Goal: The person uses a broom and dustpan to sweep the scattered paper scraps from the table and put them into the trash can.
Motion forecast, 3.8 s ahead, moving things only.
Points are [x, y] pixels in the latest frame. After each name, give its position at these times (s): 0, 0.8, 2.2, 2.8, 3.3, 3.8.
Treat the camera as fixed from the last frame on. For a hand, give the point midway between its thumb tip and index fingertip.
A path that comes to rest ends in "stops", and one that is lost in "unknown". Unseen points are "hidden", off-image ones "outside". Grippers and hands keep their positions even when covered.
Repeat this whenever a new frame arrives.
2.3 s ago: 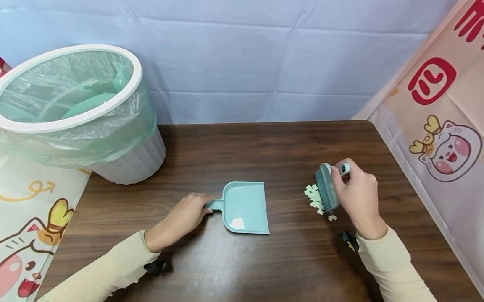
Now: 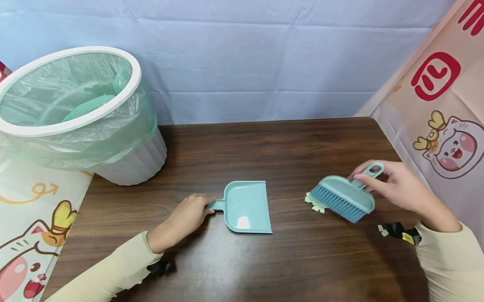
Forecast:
small teal hand brush: [345, 195] [387, 221] [305, 171] [310, 191] [340, 193] [328, 197]
pale green paper scraps: [315, 203] [312, 200] [312, 200] [305, 203] stops
right hand: [361, 178] [391, 197] [322, 176] [327, 191] [344, 176] [333, 185]

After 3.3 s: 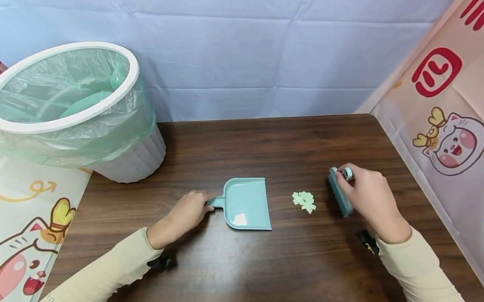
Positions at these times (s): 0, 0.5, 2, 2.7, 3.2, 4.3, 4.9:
light teal dustpan: [246, 204] [246, 204] [246, 203] [245, 204] [246, 204] [241, 202] [236, 198]
small teal hand brush: [340, 190] [327, 195] [273, 194] [266, 194] [287, 181] [268, 191] [280, 189]
pale green paper scraps: [304, 200] [304, 200] [261, 204] [249, 202] [248, 202] [242, 201] [237, 197]
left hand: [221, 203] [221, 204] [221, 204] [221, 205] [222, 203] [216, 201] [211, 198]
right hand: [344, 173] [332, 182] [279, 176] [274, 177] [296, 164] [278, 175] [291, 172]

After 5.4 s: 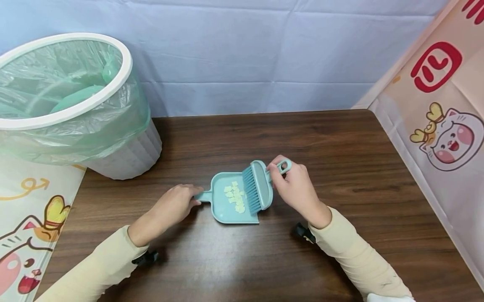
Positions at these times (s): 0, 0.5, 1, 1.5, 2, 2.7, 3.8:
light teal dustpan: [233, 198] [233, 198] [233, 198] [233, 198] [233, 196] [229, 188] [202, 133]
small teal hand brush: [259, 185] [275, 183] [260, 188] [269, 192] [298, 181] [304, 184] [305, 181]
pale green paper scraps: [235, 197] [235, 197] [234, 197] [235, 196] [234, 194] [232, 187] [208, 132]
left hand: [207, 197] [208, 197] [208, 198] [207, 198] [207, 196] [203, 190] [164, 142]
right hand: [275, 169] [288, 164] [275, 172] [282, 171] [310, 163] [317, 165] [318, 161]

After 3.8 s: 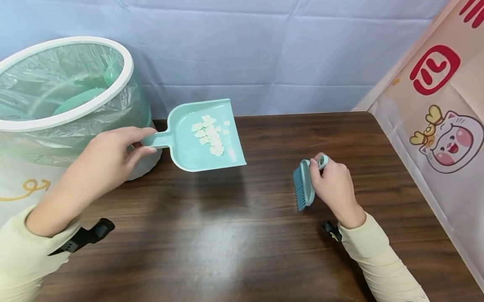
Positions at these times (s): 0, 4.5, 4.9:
light teal dustpan: [203, 136] hidden [127, 72]

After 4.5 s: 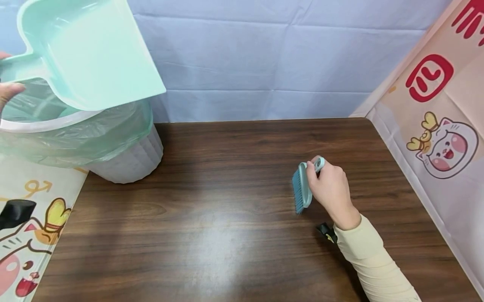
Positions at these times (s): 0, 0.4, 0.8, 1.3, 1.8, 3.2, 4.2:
light teal dustpan: hidden [131, 77] [176, 111] [216, 146] [237, 180] [257, 202] [254, 203]
small teal hand brush: [303, 185] [304, 185] [303, 185] [303, 186] [303, 186] [304, 185] [262, 201]
right hand: [314, 166] [316, 166] [314, 166] [315, 166] [313, 165] [314, 166] [273, 216]

